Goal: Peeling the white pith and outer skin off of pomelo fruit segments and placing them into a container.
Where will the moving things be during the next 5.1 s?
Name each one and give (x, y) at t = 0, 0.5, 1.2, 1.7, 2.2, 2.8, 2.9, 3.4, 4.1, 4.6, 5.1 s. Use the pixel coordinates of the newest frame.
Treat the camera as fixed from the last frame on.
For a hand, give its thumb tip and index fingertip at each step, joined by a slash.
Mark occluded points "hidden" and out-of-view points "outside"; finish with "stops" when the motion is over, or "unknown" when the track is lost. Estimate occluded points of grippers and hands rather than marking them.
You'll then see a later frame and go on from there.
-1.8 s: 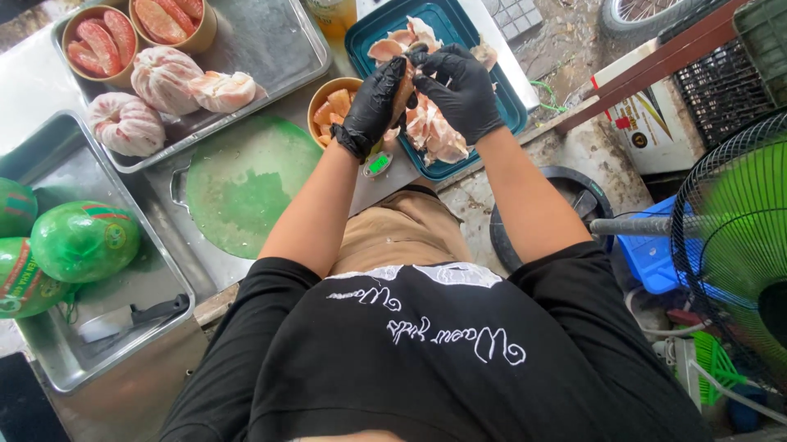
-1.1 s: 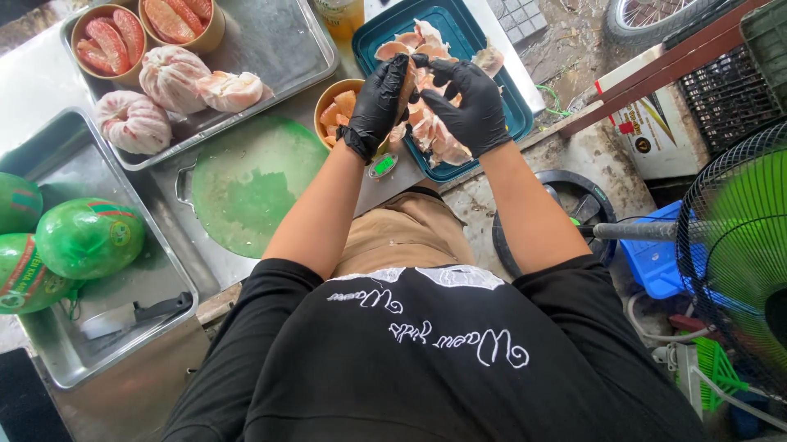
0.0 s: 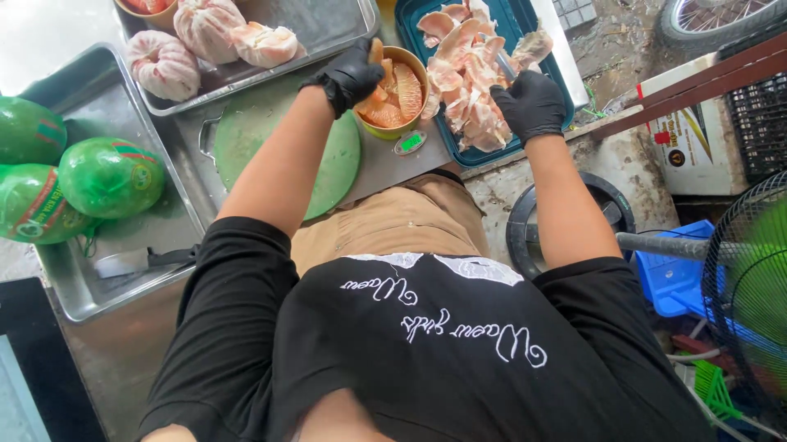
teal plastic tray: (484, 64) (484, 64) (484, 64) (484, 64) (484, 64) (484, 64) (476, 70) (484, 67) outside outside outside
pile of pomelo peel scraps: (470, 76) (470, 76) (470, 76) (470, 76) (470, 76) (470, 76) (458, 75) (482, 72) outside hidden hidden
yellow-handled knife: (509, 71) (509, 71) (509, 71) (495, 70) (488, 70) (526, 110) (557, 116) (566, 142) outside outside outside
peeled pomelo segment: (376, 55) (394, 74) (389, 96) (374, 85) stops
left hand: (380, 67)/(376, 50) (402, 80)/(376, 51) (374, 96)/(386, 67) (313, 108)/(309, 85) (266, 182)/(258, 160) (260, 198)/(257, 179) (264, 192)/(261, 172) (286, 159)/(281, 137) (302, 184)/(250, 147) (308, 192)/(257, 153) (313, 189)/(261, 150)
right hand: (492, 91)/(513, 92) (486, 99)/(503, 98) (447, 105)/(453, 78) (492, 103)/(505, 92) (515, 85)/(525, 54) (540, 119)/(556, 102) (539, 118)/(561, 110) (526, 144)/(525, 143) outside outside outside

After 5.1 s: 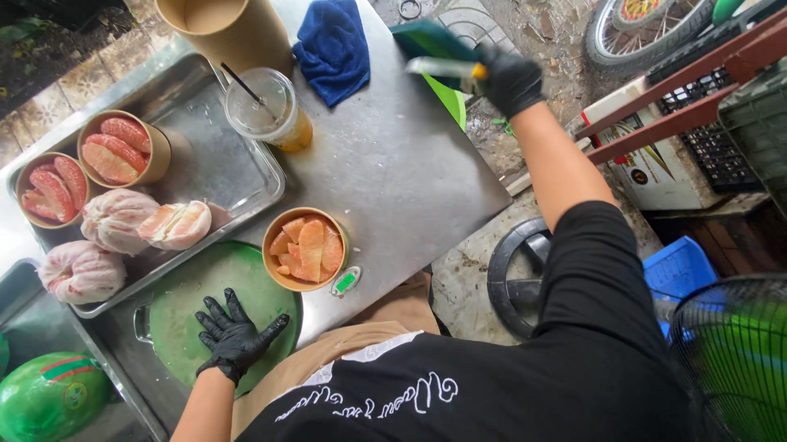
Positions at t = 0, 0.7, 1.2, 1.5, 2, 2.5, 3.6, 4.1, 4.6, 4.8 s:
teal plastic tray: (440, 52) (485, 53) (405, 163) (316, 269) stops
yellow-handled knife: (461, 70) (561, 66) (540, 180) (570, 194) (341, 317) (273, 305) (186, 337) stops
large pomelo chunk with pith: (176, 225) (176, 225) (176, 225) (176, 225) (207, 197) (144, 294) (163, 363) (170, 374) (213, 314) (245, 285)
small pomelo wedge with pith: hidden hidden hidden hidden hidden hidden hidden hidden (120, 379) (149, 349)
left hand: (285, 319)/(226, 291) (285, 311)/(225, 283) (261, 273)/(221, 247) (210, 260)/(212, 236) (210, 183)/(202, 186) (176, 295)/(165, 277) (147, 350)/(178, 320) (145, 358)/(182, 322) (119, 364)/(142, 321) (136, 344)/(154, 312)
right hand: (480, 66)/(482, 53) (544, 54)/(553, 48) (506, 175)/(509, 185) (555, 178)/(594, 174) (361, 328)/(355, 296) (296, 309)/(278, 288) (193, 313)/(186, 304) (180, 335)/(168, 309) (228, 268)/(231, 265) (263, 241)/(258, 247)

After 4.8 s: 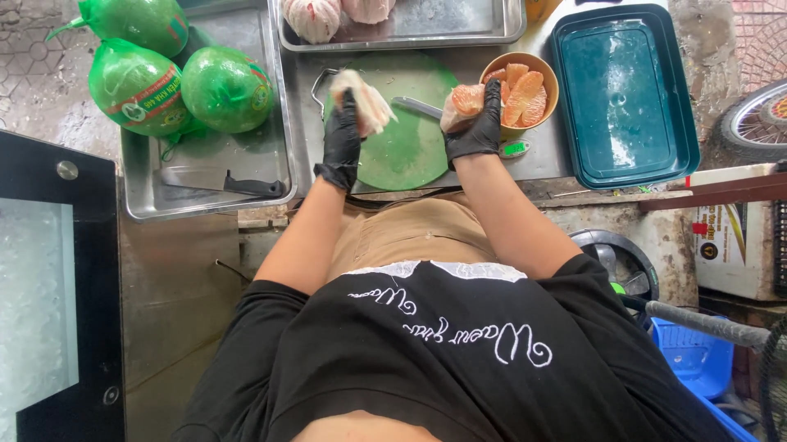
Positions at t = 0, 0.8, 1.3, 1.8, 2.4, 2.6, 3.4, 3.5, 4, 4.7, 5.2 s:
yellow-handled knife: (428, 110) (426, 106) (492, 111) (530, 116) (539, 173) (563, 143) (569, 132) (574, 134) (618, 111) (612, 139) (581, 153)
large pomelo chunk with pith: (464, 106) (372, 67) (479, 58) (570, 68) (550, 49) (571, 48) (721, 115) (716, 116) (610, 154) (566, 125) (551, 124)
small pomelo wedge with pith: (364, 102) (348, 133) stops
tiny pith scrap: hidden hidden hidden hidden hidden hidden hidden hidden (584, 89) (605, 134) (605, 134)
left hand: (335, 96)/(348, 84) (371, 61)/(364, 24) (457, 68)/(450, 16) (507, 83)/(510, 29) (483, 49)/(473, 1) (484, 52)/(473, 4) (515, 140)/(500, 85) (515, 139)/(501, 86) (494, 117)/(523, 107) (485, 98)/(496, 86) (504, 114)/(501, 87)
right hand: (496, 81)/(482, 85) (442, 126)/(435, 97) (509, 151)/(504, 95) (544, 162)/(534, 108) (533, 171)/(515, 133) (554, 164)/(553, 123) (557, 151)/(569, 104) (563, 148)/(570, 103) (605, 110)/(612, 80) (615, 139)/(618, 121) (520, 118)/(529, 81)

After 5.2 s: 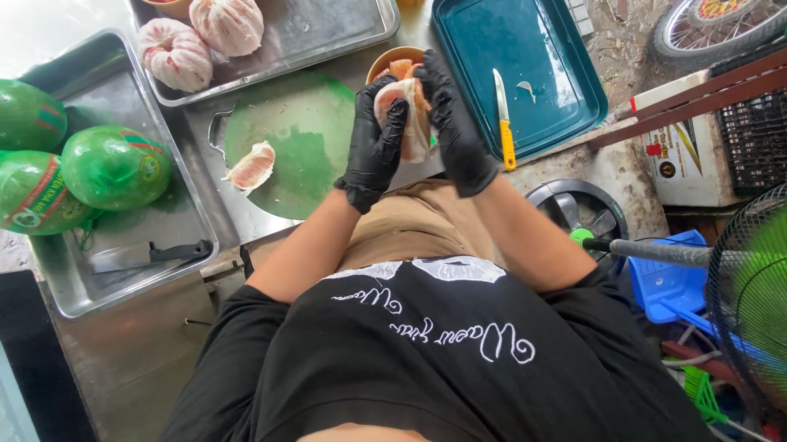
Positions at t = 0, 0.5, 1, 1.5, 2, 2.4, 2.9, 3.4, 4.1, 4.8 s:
yellow-handled knife: (504, 120) (504, 120) (504, 120) (504, 120) (504, 120) (504, 120) (504, 120) (501, 116) (514, 117) (496, 102)
large pomelo chunk with pith: (403, 117) (394, 110) (398, 114) (391, 101) (343, 71) (283, 79) (328, 93) (393, 77) (471, 70) (489, 82)
peeled pomelo segment: hidden hidden hidden (422, 92) (427, 40) (409, 78) (374, 97) (424, 92) stops
left hand: (402, 106)/(392, 80) (386, 94)/(387, 79) (395, 99)/(395, 82) (379, 78)/(383, 68) (308, 62)/(329, 40) (239, 69)/(262, 43) (292, 76)/(309, 59) (394, 99)/(391, 74) (448, 46)/(483, 49) (468, 60)/(495, 67)
right hand: (425, 102)/(424, 64) (428, 83)/(406, 59) (419, 99)/(420, 63) (441, 59)/(422, 40) (428, 22)/(426, 39) (384, 80)/(385, 73) (378, 101)/(376, 81) (495, 115)/(518, 94) (517, 134)/(524, 91) (489, 120)/(507, 71)

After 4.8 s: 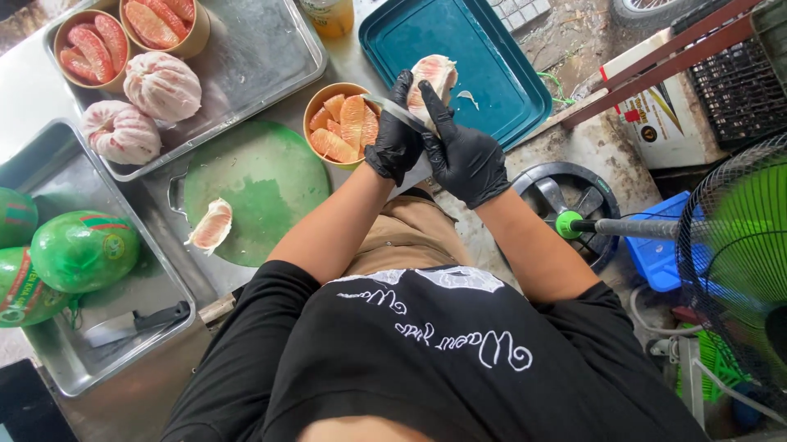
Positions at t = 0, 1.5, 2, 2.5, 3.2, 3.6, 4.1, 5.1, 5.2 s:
yellow-handled knife: (416, 123) (436, 89) (432, 74) (472, 102) (470, 96) (475, 81) (484, 103) (473, 92) (473, 92)
large pomelo chunk with pith: (430, 88) (420, 102) (421, 105) (427, 120) (431, 102) (427, 106) (421, 87) (398, 93) (393, 93)
narrow pith strip: hidden hidden hidden (485, 74) hidden hidden hidden (466, 116) (466, 116)
left hand: (403, 73)/(434, 73) (398, 82)/(427, 79) (398, 84)/(426, 79) (403, 95)/(434, 99) (417, 89)/(426, 65) (403, 86)/(423, 73) (429, 102)/(413, 56) (397, 81)/(395, 76) (391, 82)/(392, 77)
right hand: (427, 133)/(429, 84) (446, 109)/(453, 63) (448, 99)/(449, 56) (474, 89)/(461, 95) (452, 94)/(451, 97) (450, 92)/(450, 97) (473, 103)/(472, 113) (433, 74)/(413, 46) (432, 68)/(405, 44)

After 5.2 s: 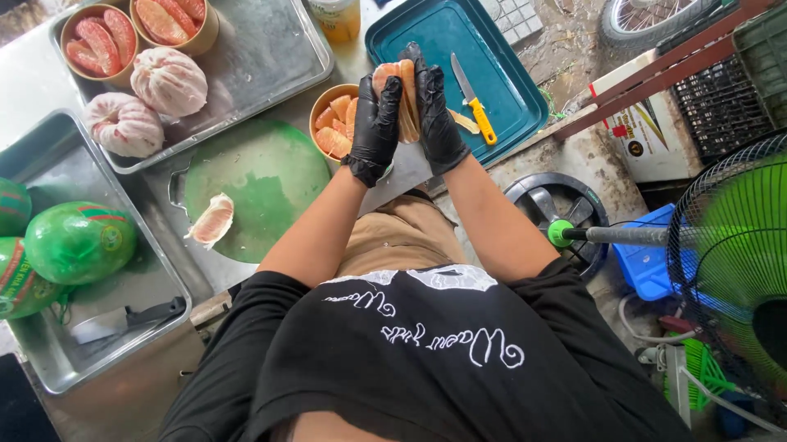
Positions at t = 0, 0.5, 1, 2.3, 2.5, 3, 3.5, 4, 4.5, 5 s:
large pomelo chunk with pith: (396, 93) (384, 93) (362, 111) (251, 134) (257, 133) (245, 141) (301, 130) (383, 108) (420, 102) (410, 72)
peeled pomelo segment: hidden hidden (388, 102) (343, 109) (347, 106) (344, 102) (333, 112) stops
left hand: (395, 82)/(395, 77) (389, 91)/(386, 79) (347, 92)/(359, 84) (211, 124)/(239, 111) (219, 123)/(250, 114) (207, 131)/(240, 126) (269, 121)/(284, 105) (372, 90)/(378, 76) (434, 94)/(422, 71) (382, 49)/(399, 48)
right hand: (434, 70)/(409, 47) (402, 83)/(400, 57) (397, 71)/(381, 57) (349, 110)/(344, 91) (354, 105)/(349, 86) (350, 94)/(340, 86) (318, 106)/(313, 96) (397, 105)/(394, 100) (433, 103)/(436, 104) (494, 97)/(488, 81)

